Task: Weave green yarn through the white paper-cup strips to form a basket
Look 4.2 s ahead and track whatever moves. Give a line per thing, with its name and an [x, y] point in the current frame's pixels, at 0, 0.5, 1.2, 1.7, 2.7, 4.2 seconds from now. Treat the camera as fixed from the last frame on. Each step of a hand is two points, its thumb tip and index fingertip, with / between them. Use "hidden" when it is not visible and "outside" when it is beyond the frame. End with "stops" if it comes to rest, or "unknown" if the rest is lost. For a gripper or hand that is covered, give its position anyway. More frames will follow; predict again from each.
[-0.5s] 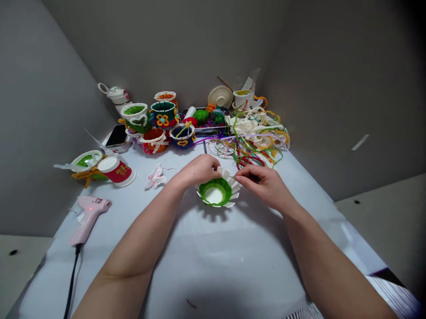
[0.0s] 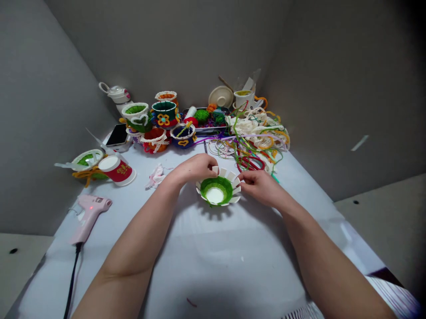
left hand: [214, 175]/[215, 176] [226, 181]/[223, 181] [221, 175]/[217, 176] [213, 177]/[218, 177] [219, 174]/[216, 175] [223, 176]/[222, 177]
right hand: [237, 185]/[236, 188] [233, 184]/[232, 189] [241, 180]/[238, 184] [235, 188]/[230, 192] [241, 176]/[241, 181] [239, 179]/[236, 182]

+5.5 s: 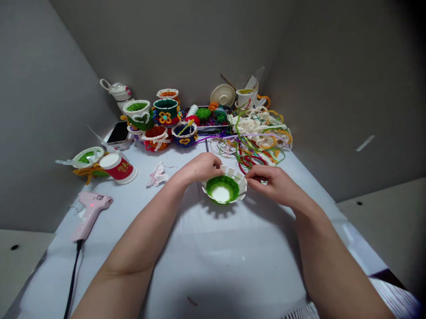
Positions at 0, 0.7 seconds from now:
left hand: [223, 173]/[220, 176] [227, 177]/[230, 174]
right hand: [249, 181]/[246, 185] [237, 181]/[233, 187]

